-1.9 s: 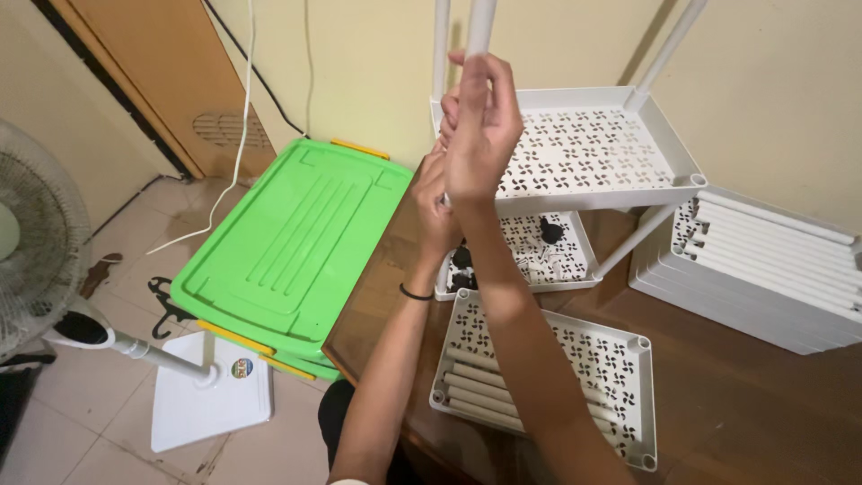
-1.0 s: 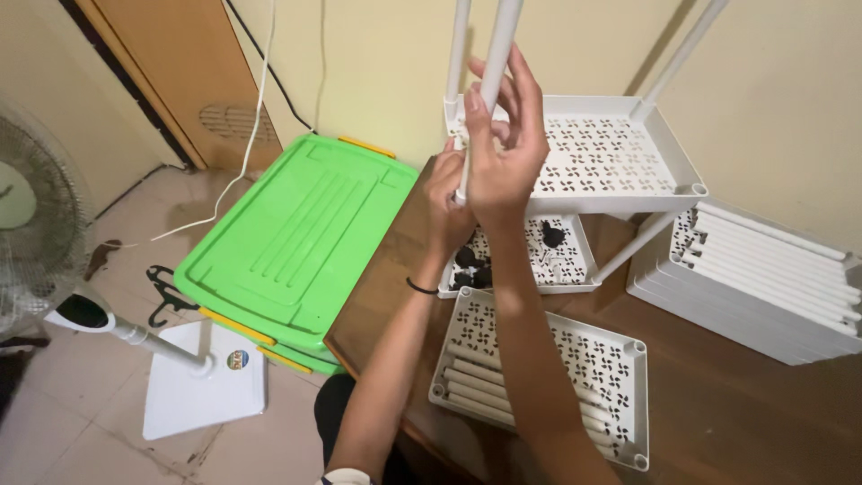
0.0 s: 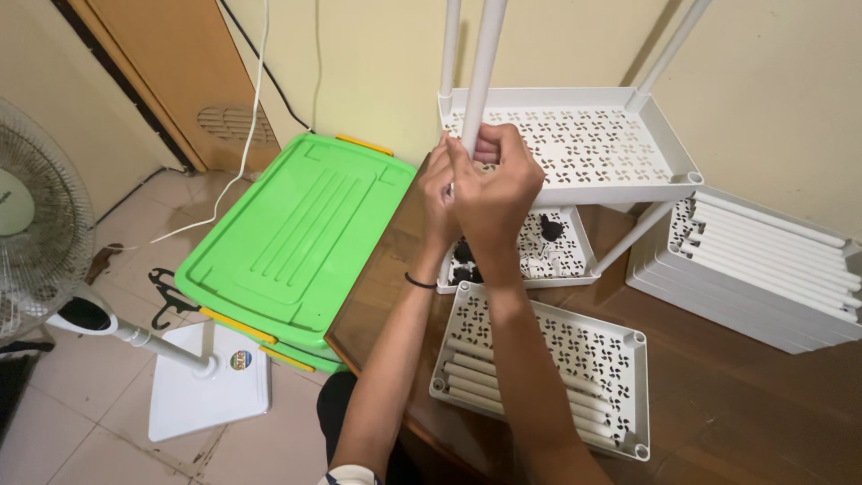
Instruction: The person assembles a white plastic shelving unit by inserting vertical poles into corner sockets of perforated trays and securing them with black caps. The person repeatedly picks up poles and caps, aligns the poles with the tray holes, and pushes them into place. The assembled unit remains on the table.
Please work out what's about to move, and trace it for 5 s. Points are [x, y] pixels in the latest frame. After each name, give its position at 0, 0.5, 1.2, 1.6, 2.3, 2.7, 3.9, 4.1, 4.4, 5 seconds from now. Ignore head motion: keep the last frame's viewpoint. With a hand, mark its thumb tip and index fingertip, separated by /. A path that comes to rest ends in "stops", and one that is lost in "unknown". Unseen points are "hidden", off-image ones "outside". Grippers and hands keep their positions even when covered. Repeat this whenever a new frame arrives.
white plastic pole: [483, 65] [481, 68] [482, 59] [475, 60] [454, 55] [445, 62] [452, 61] [454, 58] [451, 61] [446, 68]
white two-tier shelving unit: [555, 186] [551, 187] [561, 191] [552, 195] [552, 215] stops
left hand: [480, 169]/[477, 171] [475, 161]/[479, 155] [444, 160]/[451, 125] [461, 151]/[473, 118] [447, 157]/[461, 135] [446, 158]/[454, 133] [442, 151]/[467, 126] [446, 153]/[464, 141] [447, 151]/[458, 131] [450, 155]/[442, 120]
right hand: [452, 139]/[473, 134] [455, 141]/[471, 133] [458, 152]/[466, 137] [453, 201]/[470, 188] [481, 207]/[521, 205] stops

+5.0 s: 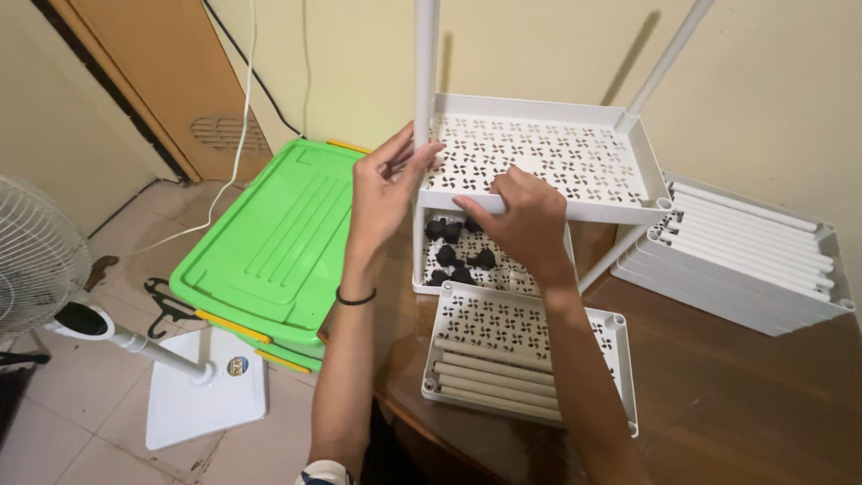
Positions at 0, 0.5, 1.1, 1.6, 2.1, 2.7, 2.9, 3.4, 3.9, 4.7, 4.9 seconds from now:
white plastic pole: [424, 67] [437, 64] [427, 70] [440, 76] [433, 58] [431, 58] [431, 50] [439, 39] stops
left hand: [430, 151]/[422, 117] [427, 159]/[424, 126] [437, 158]/[425, 122] [439, 162]/[428, 127] [429, 169]/[419, 132] [427, 174]/[421, 139] [427, 169]/[416, 136] [430, 167]/[421, 131] [427, 172]/[418, 139] [423, 177]/[423, 142] [427, 181]/[423, 145]
right hand: [457, 199]/[498, 200] [460, 199]/[501, 201] [460, 202]/[503, 205] [444, 156]/[462, 131] [413, 119]/[440, 98] [418, 121]/[430, 88] [409, 127]/[442, 108] [416, 128]/[433, 109] [412, 127]/[439, 94] [411, 121]/[449, 76] [413, 121]/[439, 88]

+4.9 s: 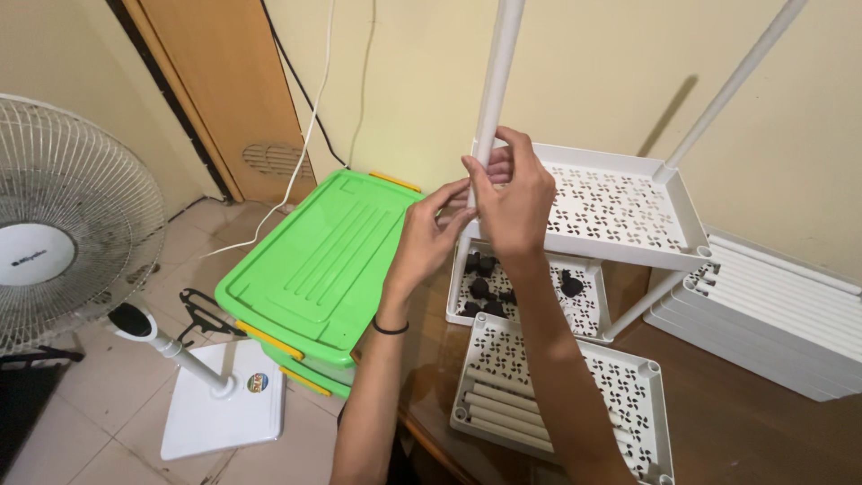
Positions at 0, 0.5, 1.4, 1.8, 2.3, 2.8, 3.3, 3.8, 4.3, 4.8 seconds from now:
white plastic pole: [494, 92] [502, 93] [493, 99] [490, 102] [495, 98] [530, 108] [618, 180] [649, 328] [604, 387] [582, 400]
left hand: [473, 213]/[471, 180] [473, 206]/[477, 179] [475, 210]/[475, 184] [476, 210]/[466, 181] [476, 215]/[473, 187] [485, 217]/[479, 189] [494, 227]/[496, 204] [538, 322]/[546, 304] [536, 371]/[537, 357] [538, 388]/[533, 372]
right hand: [468, 159]/[494, 132] [472, 159]/[487, 124] [470, 163]/[485, 124] [469, 153]/[494, 118] [478, 152]/[498, 110] [487, 157]/[508, 134] [614, 188]/[700, 166] [732, 339]/[765, 320] [681, 418]/[690, 407] [650, 429]/[651, 421]

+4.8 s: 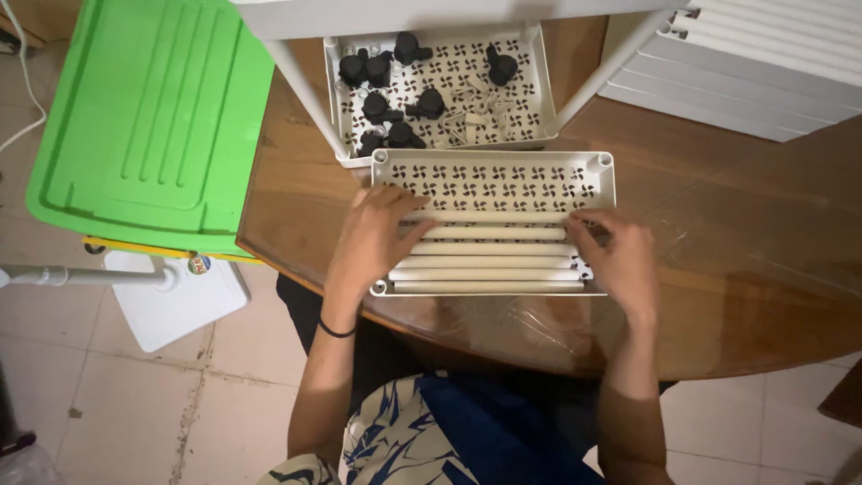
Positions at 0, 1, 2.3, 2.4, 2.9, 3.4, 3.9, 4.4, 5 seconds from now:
white plastic pole: [492, 217] [482, 217] [523, 210] [544, 207] [637, 179] [673, 141] stops
white two-tier shelving unit: [448, 24] [448, 24] [448, 24] [448, 24] [448, 24] [448, 24] [448, 24] [448, 24] outside
white perforated tray holding poles: [493, 222] [493, 222] [544, 211] [564, 207] [648, 183] [678, 154] [695, 147] stops
left hand: [432, 223]/[424, 203] [457, 265]/[435, 209] [473, 240]/[430, 174] [503, 267]/[459, 177] [583, 254]/[583, 162] [597, 209]/[594, 141] [551, 195]/[541, 123] [321, 144]/[268, 121] [342, 147]/[334, 123]
right hand: [573, 225]/[576, 212] [535, 230]/[561, 199] [667, 213]/[666, 201] [685, 214]/[685, 204] [778, 193]/[788, 183] outside/[813, 193] [799, 147]/[801, 142] [505, 123]/[505, 116] [383, 177]/[385, 133]

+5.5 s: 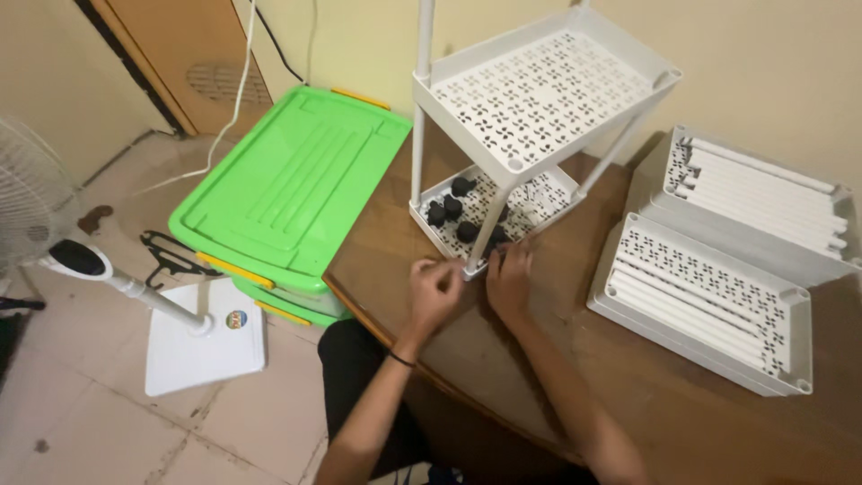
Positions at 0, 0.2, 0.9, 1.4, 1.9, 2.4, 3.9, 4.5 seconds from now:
white two-tier shelving unit: [523, 148] [524, 151] [511, 157] [518, 160] [519, 157] [501, 174] [525, 148] [530, 156]
white plastic pole: [426, 27] [429, 31] [434, 48] [494, 59] [533, 30] [639, 60] [775, 52] [772, 68]
left hand: [459, 270]/[464, 264] [423, 232]/[404, 213] [430, 232]/[422, 222] [462, 259]/[456, 243] [474, 271]/[467, 259] [513, 304]/[504, 291] [639, 144]/[612, 160] [610, 167]/[579, 182]
right hand: [493, 253]/[501, 247] [500, 255]/[507, 247] [538, 255]/[531, 240] [531, 251]/[547, 242] [549, 252]/[572, 245] [562, 247]/[585, 239] [708, 132]/[728, 106] [734, 110]/[681, 155]

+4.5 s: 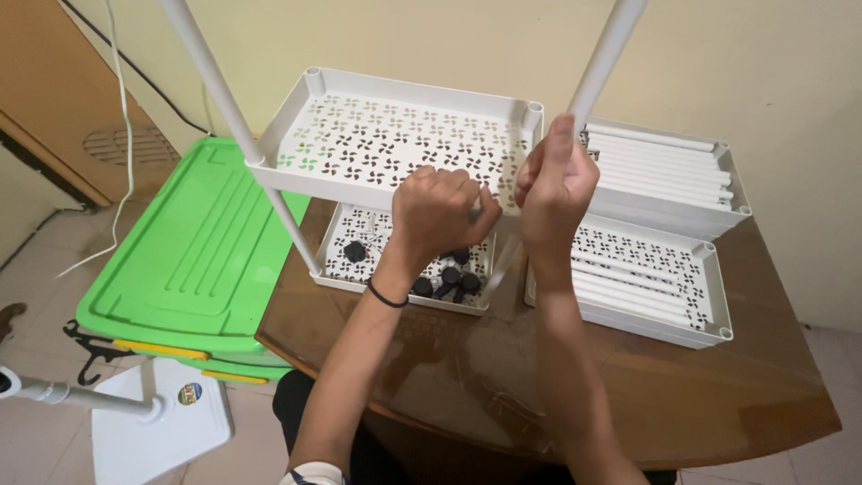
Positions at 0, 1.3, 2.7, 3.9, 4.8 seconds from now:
left hand: [485, 190]/[462, 209] [468, 197]/[448, 221] [469, 195]/[447, 219] [461, 200]/[445, 224] [460, 205]/[444, 226]
right hand: [569, 125]/[540, 172] [554, 118]/[530, 139] [589, 103]/[550, 162] [564, 131]/[534, 174] [584, 141]/[536, 173]

